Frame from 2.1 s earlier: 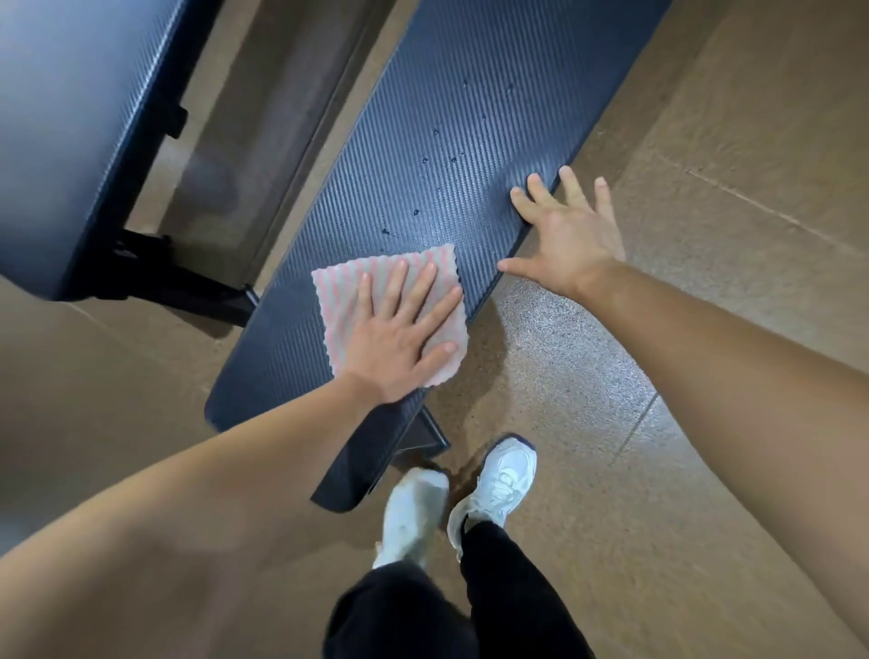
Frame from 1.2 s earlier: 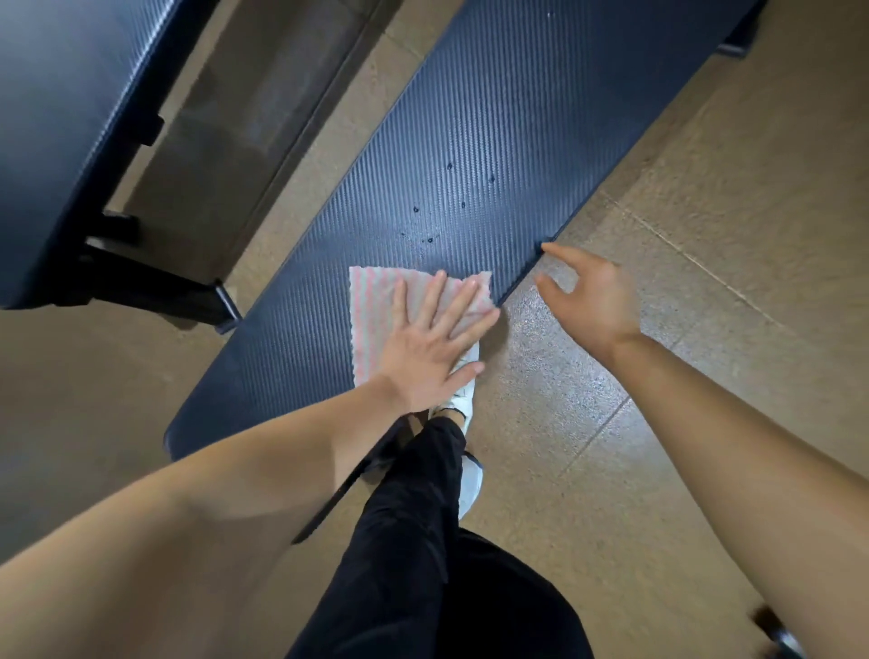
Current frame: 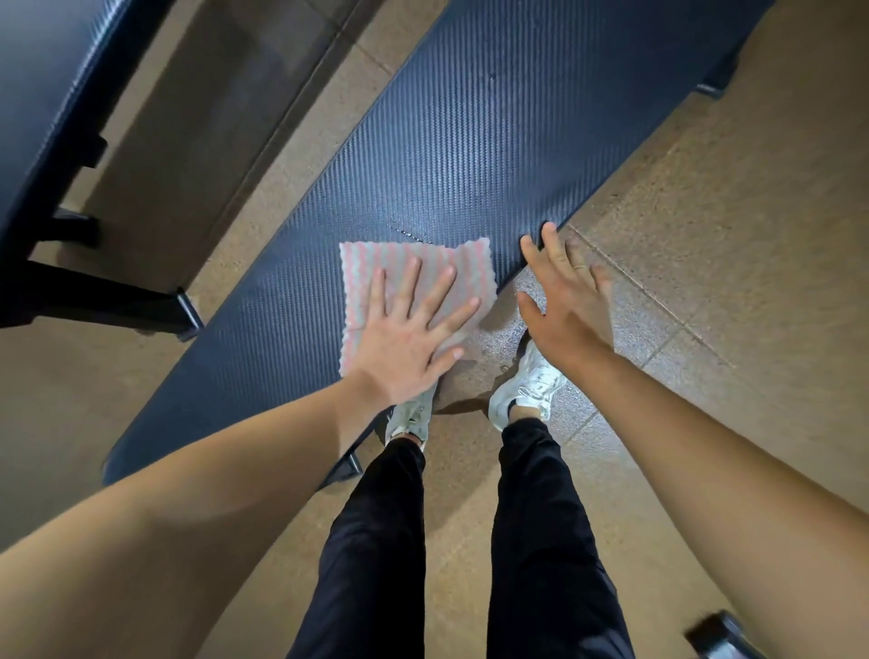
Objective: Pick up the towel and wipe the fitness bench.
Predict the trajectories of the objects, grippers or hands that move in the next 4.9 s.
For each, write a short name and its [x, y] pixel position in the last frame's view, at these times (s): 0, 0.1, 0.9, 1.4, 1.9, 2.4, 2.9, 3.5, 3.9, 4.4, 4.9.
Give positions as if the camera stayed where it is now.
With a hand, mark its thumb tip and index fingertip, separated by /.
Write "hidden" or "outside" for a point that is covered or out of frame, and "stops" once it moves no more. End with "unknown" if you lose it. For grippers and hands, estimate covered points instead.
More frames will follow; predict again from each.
pink striped towel: [414, 307] [414, 302] [445, 224] [463, 157] [507, 133] [552, 73] outside outside outside outside outside
left hand: [461, 347]/[469, 294] [453, 341]/[464, 289] [506, 253]/[500, 191] [509, 173]/[512, 114] [566, 162]/[556, 95] [597, 100]/[605, 41] outside [696, 40]/outside outside outside outside
right hand: [524, 292]/[531, 235] [525, 294]/[531, 237] [573, 214]/[577, 192] [587, 156]/[662, 79] [602, 160]/[655, 82] [690, 91]/[701, 61] [726, 18]/outside [748, 7]/outside [763, 8]/outside outside outside

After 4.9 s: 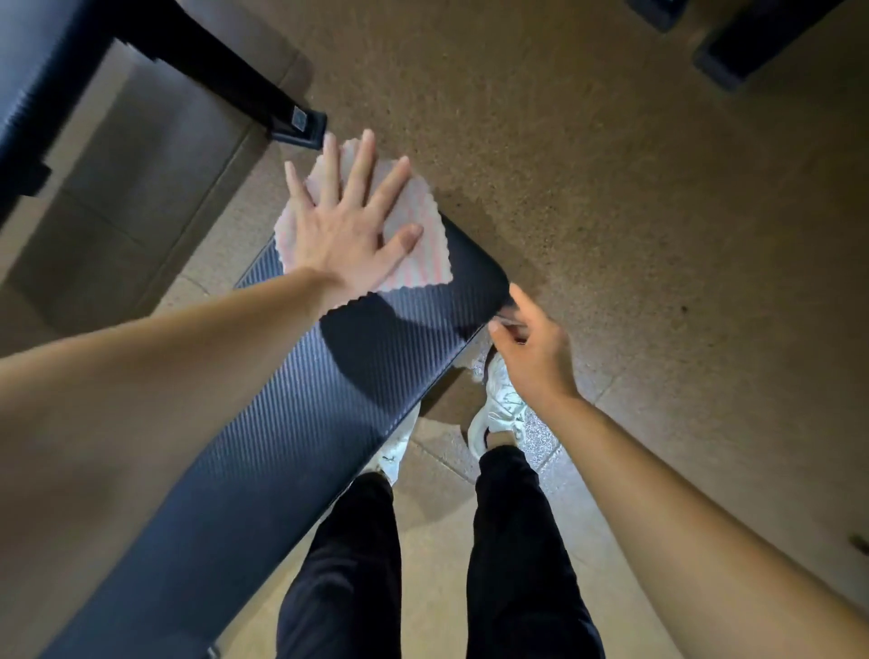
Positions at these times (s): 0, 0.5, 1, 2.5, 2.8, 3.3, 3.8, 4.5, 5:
pink striped towel: [364, 226] [436, 264] [424, 271] [399, 180] [334, 154] [241, 228] [144, 369] [67, 491] [32, 537]
left hand: [415, 221]/[400, 159] [507, 294]/[493, 253] [394, 328]/[336, 282] [375, 365]/[333, 302] [345, 364]/[287, 314] [306, 392]/[257, 342] [167, 508]/[81, 514] [145, 554]/[82, 530] [35, 635]/[13, 631]
right hand: [492, 324]/[510, 284] [546, 296]/[552, 269] [437, 286]/[427, 209] [396, 235]/[396, 172] [349, 218]/[335, 149] [280, 309]/[237, 259] [182, 434]/[139, 390] [102, 530]/[67, 499] [72, 569]/[28, 537]

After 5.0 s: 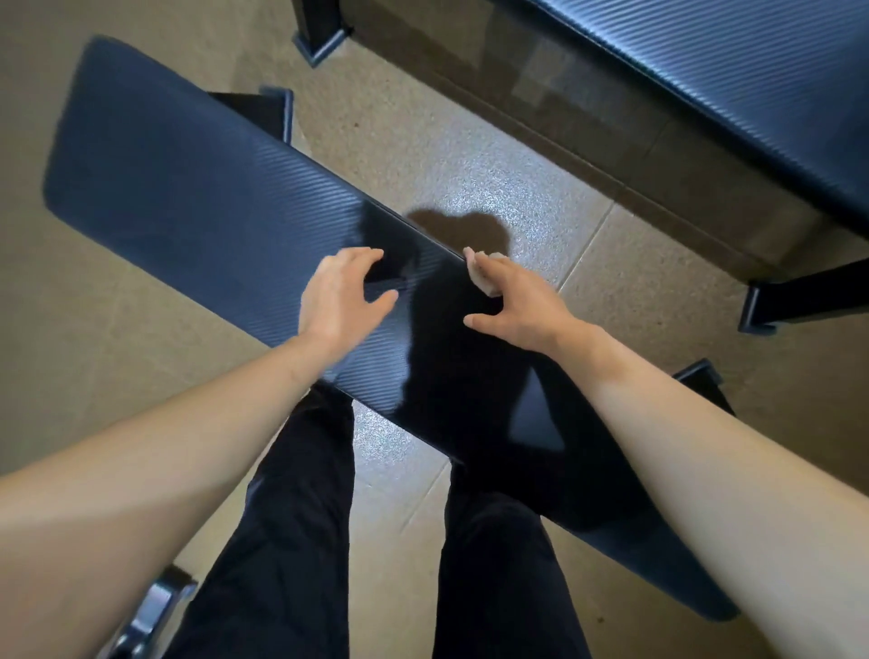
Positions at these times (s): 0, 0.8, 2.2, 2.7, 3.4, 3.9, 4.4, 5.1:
pink striped towel: [482, 269] [282, 154] [29, 45] [88, 50] [48, 147] [31, 218] [121, 271] [214, 333]
left hand: [392, 289]/[376, 249] [245, 212]/[178, 137] [37, 52]/[16, 37] [96, 75]/[96, 39] [81, 170]/[62, 157] [92, 228]/[93, 246] [104, 268]/[158, 275] [195, 321]/[250, 337]
right hand: [464, 322]/[470, 251] [259, 203]/[271, 142] [32, 54]/outside [151, 144]/[116, 72] [150, 153]/[115, 77] [160, 155]/[116, 79] [249, 278]/[249, 221] [291, 288]/[274, 236]

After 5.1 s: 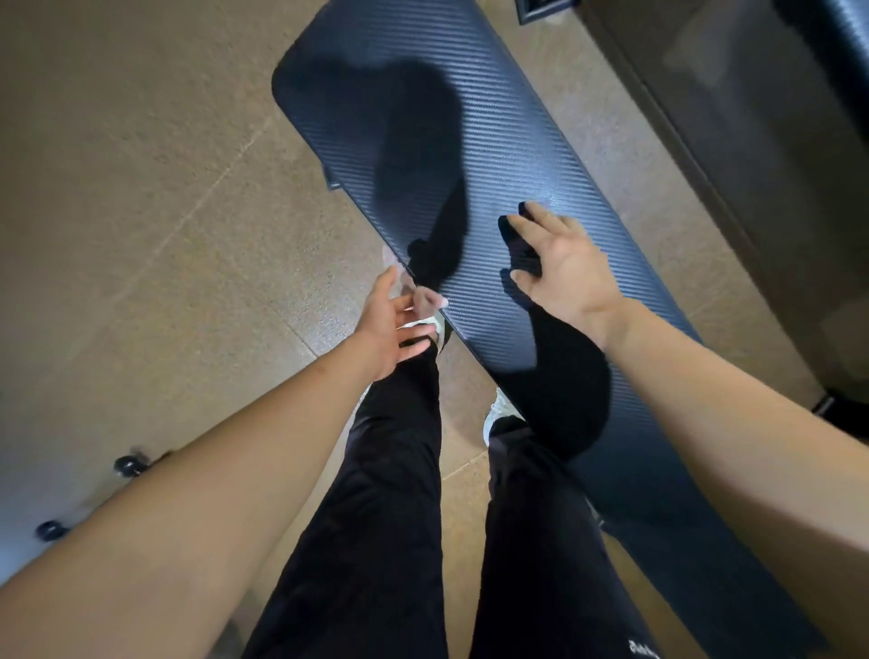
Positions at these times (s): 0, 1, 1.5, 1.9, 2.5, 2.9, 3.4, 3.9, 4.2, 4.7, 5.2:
pink striped towel: [411, 288] [506, 408] [510, 421] [532, 448] [587, 515] [638, 582] [692, 651] outside outside outside outside
left hand: [399, 270]/[443, 305] [503, 372]/[505, 420] [504, 405]/[536, 374] [494, 425]/[532, 380] [543, 516]/[599, 487] [591, 546]/[634, 504] [681, 635]/[722, 606] [675, 632]/[727, 599] [689, 650]/[729, 600] outside/[733, 658] outside
right hand: [514, 275]/[515, 217] [514, 423]/[508, 411] [527, 428]/[511, 412] [558, 493]/[540, 458] [622, 563]/[600, 529] [674, 629]/[654, 592] outside/[708, 655] outside outside outside outside

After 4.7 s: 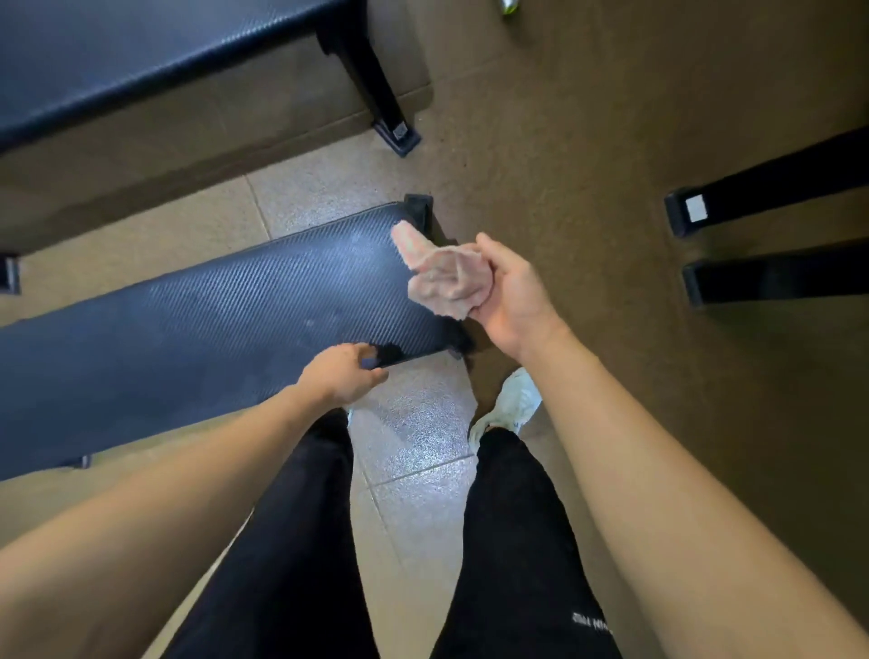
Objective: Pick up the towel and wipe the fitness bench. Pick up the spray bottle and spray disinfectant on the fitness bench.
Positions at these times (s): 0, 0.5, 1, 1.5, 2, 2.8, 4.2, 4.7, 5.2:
pink striped towel: [445, 274] [638, 309] [660, 132] outside outside outside outside outside outside
left hand: [387, 372]/[373, 351] [766, 346]/[746, 352] outside outside outside unknown
right hand: [476, 241]/[441, 265] [810, 312]/[810, 290] outside outside unknown

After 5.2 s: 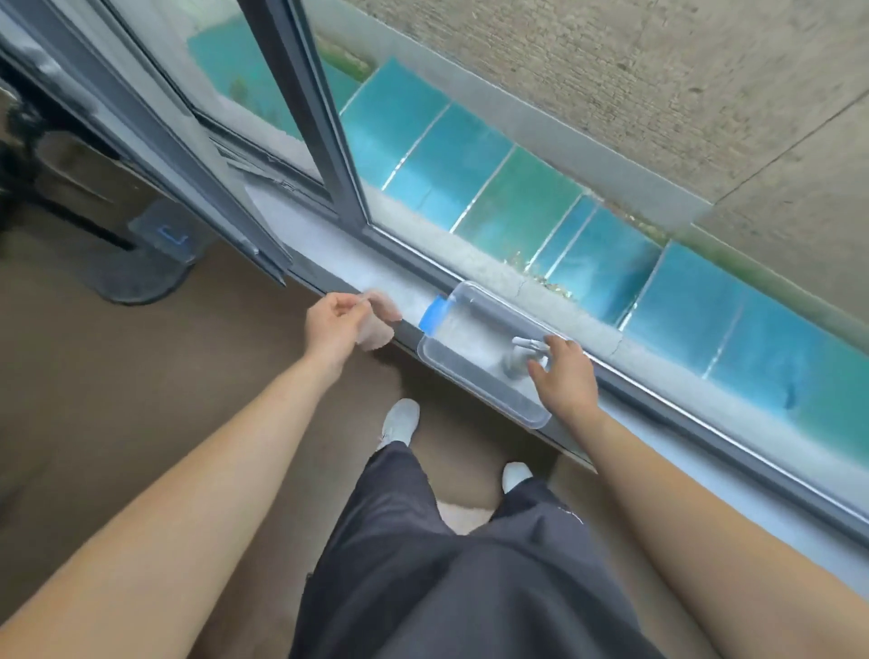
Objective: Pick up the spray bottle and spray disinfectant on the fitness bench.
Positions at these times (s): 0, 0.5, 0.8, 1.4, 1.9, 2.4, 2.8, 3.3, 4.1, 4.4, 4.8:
pink striped towel: [376, 319] [401, 298] [401, 296] [401, 296] hidden hidden hidden hidden hidden hidden hidden
white and teal spray bottle: [524, 357] [522, 357] [498, 363] [432, 648] outside outside outside outside outside outside outside
left hand: [363, 303]/[361, 304] [370, 283]/[375, 280] [375, 331]/[383, 327] [329, 657]/[415, 626] outside outside outside outside outside outside outside
right hand: [531, 359]/[542, 343] [547, 364]/[538, 352] [523, 359]/[525, 361] outside outside outside outside outside outside outside outside

